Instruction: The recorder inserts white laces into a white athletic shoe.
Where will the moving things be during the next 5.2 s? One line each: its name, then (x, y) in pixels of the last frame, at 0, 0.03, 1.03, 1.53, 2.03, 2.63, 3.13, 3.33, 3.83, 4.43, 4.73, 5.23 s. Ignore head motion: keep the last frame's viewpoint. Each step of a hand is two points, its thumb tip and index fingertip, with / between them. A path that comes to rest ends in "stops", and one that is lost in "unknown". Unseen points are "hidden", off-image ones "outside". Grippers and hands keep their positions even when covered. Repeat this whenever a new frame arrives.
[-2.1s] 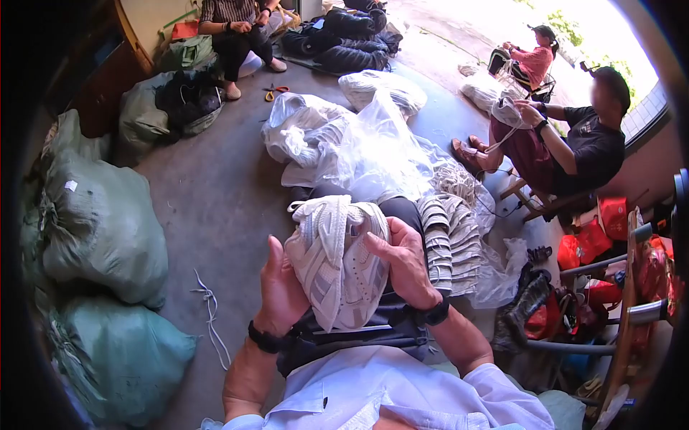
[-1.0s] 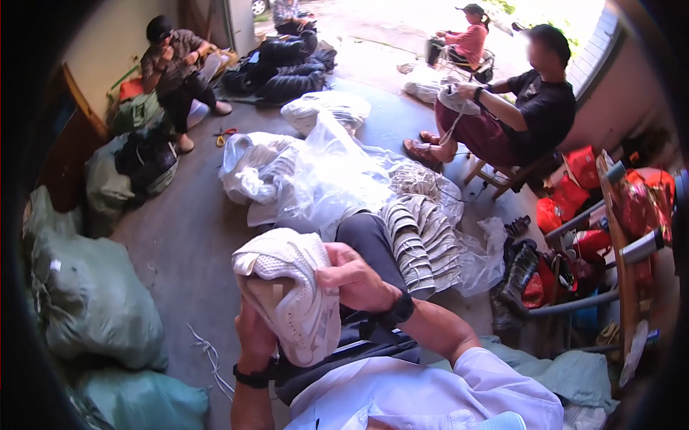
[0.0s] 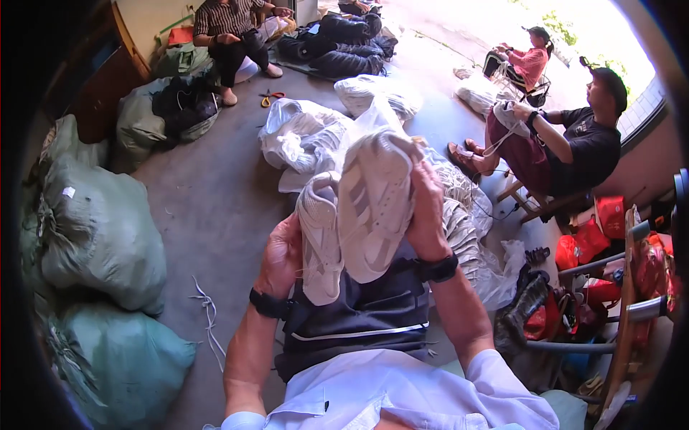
white athletic shoe upper: (376, 204) (380, 201) (338, 226) (338, 227) (339, 226) (342, 222) (348, 221) (344, 223) (335, 223) (333, 216) stops
white flat shoelace: (361, 333) (361, 333) (361, 333) (361, 333) (361, 333) (361, 333) (361, 333) (361, 333) (361, 333) (343, 353) (388, 352) (375, 294)
left hand: (291, 215)/(312, 207) (291, 214)/(313, 205) (308, 216)/(317, 215) (333, 204)/(308, 161) (340, 238)/(319, 185) (334, 186)/(325, 174) (343, 189)/(321, 161) (352, 231)/(318, 174) (346, 242)/(309, 193) (339, 280)/(331, 245) (356, 326)/(360, 309) (285, 298)/(287, 308)
right hand: (399, 172)/(398, 152) (399, 176)/(407, 149) (343, 189)/(356, 163) (335, 190)/(341, 160) (349, 175)/(340, 178) (354, 175)/(347, 173) (363, 170)/(355, 171) (357, 182)/(345, 181) (347, 178)/(347, 180) (358, 335)/(362, 328) (383, 321)/(379, 318) (497, 221)/(493, 226)

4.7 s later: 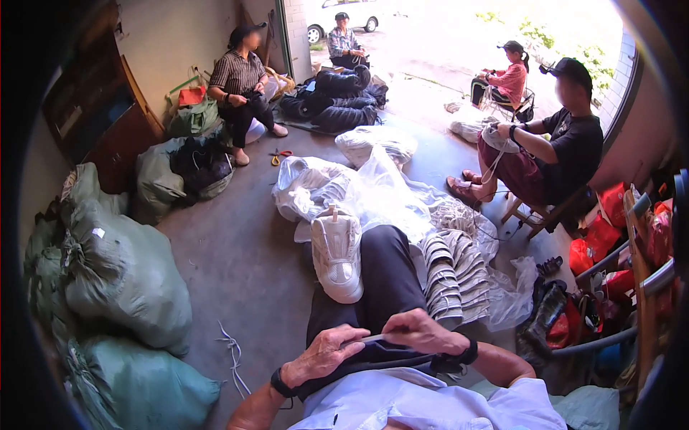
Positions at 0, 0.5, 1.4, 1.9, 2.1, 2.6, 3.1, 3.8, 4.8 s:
white flat shoelace: (372, 339) (376, 289) (363, 316) (346, 278) (345, 261) (342, 262) stops
left hand: (362, 344)/(365, 329) (297, 318)/(300, 328) (356, 315)/(356, 321) (336, 263)/(329, 264) (339, 267)/(331, 266) (334, 261)/(328, 265) stops
right hand: (388, 338)/(385, 337) (484, 236)/(481, 242) (369, 324)/(368, 322) (367, 278)/(364, 274) (359, 262)/(359, 260) (355, 258)/(357, 256) (354, 252)/(358, 253) (356, 261)/(360, 260) (352, 252)/(356, 251)

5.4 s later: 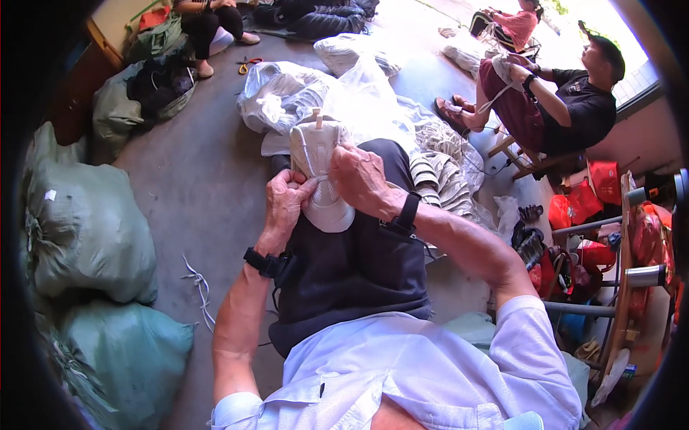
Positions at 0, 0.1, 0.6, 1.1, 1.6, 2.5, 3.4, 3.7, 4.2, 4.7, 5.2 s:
white flat shoelace: (321, 178) (320, 181) (316, 180) (322, 175) (314, 173) (175, 207) (329, 178) (332, 177) (351, 179) (373, 182) (377, 190)
left hand: (317, 178)/(308, 183) (315, 179)/(307, 183) (318, 179)/(309, 182) (314, 173)/(312, 170) (311, 173)/(306, 171) (44, 284)/(44, 284) (66, 257)/(65, 261) (80, 247)/(83, 243) (66, 249)/(70, 238) (120, 212)/(126, 202) (339, 259)/(341, 260)
right hand: (336, 168)/(340, 164) (332, 170)/(336, 166) (330, 177)/(332, 168) (339, 171)/(338, 168) (332, 170)/(334, 168) (339, 172)/(336, 167) (559, 234)/(558, 240) (574, 270)/(574, 274) (576, 297)/(575, 305) (554, 267)/(552, 270) (358, 277)/(367, 268)

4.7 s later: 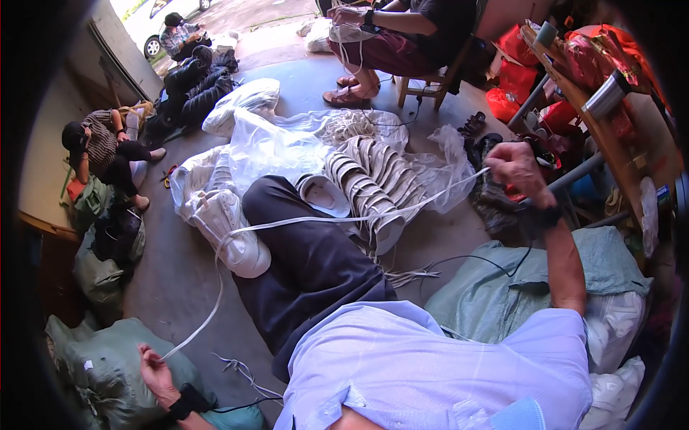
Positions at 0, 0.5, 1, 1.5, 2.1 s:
white flat shoelace: (245, 229) (256, 231) (256, 231) (261, 230) (245, 233)
left hand: (137, 356)/(136, 347) (264, 299)/(268, 298) (286, 292)/(295, 297) (290, 293)/(300, 297) (285, 287)/(294, 290)
right hand: (486, 161)/(487, 164) (281, 304)/(280, 294) (286, 289)/(290, 285) (288, 284)/(296, 285) (289, 279)/(287, 281)

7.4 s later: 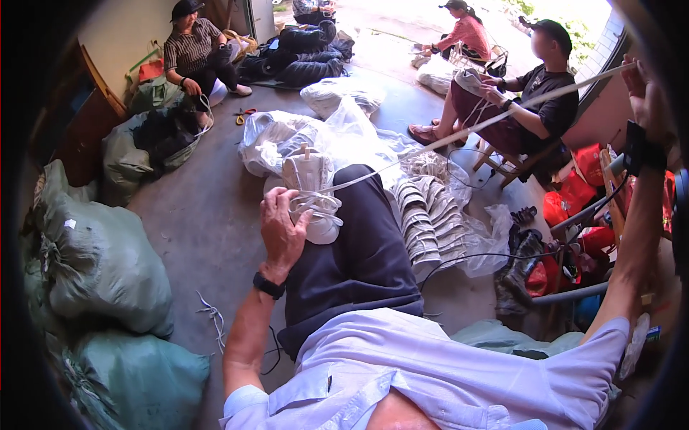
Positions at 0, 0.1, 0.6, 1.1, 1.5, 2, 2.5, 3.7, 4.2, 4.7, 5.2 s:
white athletic shoe upper: (313, 196) (319, 194) (313, 199) (313, 199) (319, 202) (319, 203) (316, 203) (320, 206) (332, 207) (324, 203) (323, 204)
white flat shoelace: (334, 189) (339, 189) (334, 192) (340, 196) (329, 199) (328, 208) (321, 199) (319, 192) (332, 190) (336, 203) (347, 171)
left hand: (308, 208)/(295, 196) (315, 209)/(305, 200) (194, 227)/(207, 229) (280, 204)/(276, 194) (317, 202)/(314, 193) (320, 205)/(318, 198) (315, 206)/(314, 200) (320, 203)/(316, 186) (327, 203)/(322, 185) (326, 209)/(330, 198) (325, 208)/(322, 204)

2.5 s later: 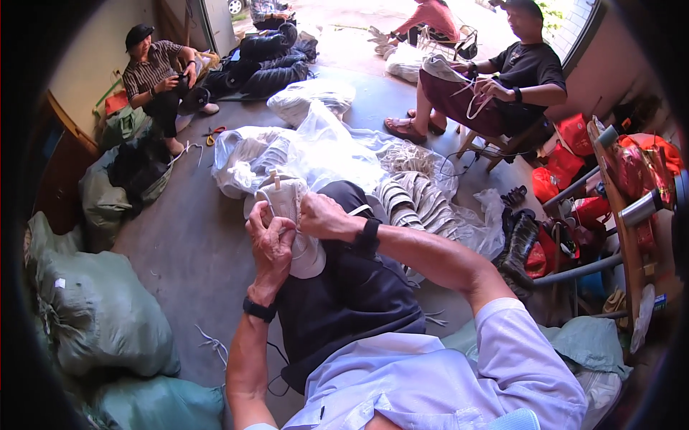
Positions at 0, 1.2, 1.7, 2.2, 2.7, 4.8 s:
white athletic shoe upper: (295, 226) (299, 229) (312, 227) (302, 226) (302, 227) (299, 220)
white flat shoelace: (298, 224) (294, 217) (309, 212) (315, 227) (321, 195) hidden
left hand: (293, 232)/(291, 227) (298, 230)/(290, 212) (305, 228)/(297, 210) (305, 235)/(308, 223) (304, 234)/(300, 231) (301, 227)/(297, 223)
right hand: (303, 223)/(309, 220) (312, 227)/(310, 223) (305, 221)/(300, 209) (300, 163)/(299, 171) (381, 49)/(356, 52) unknown

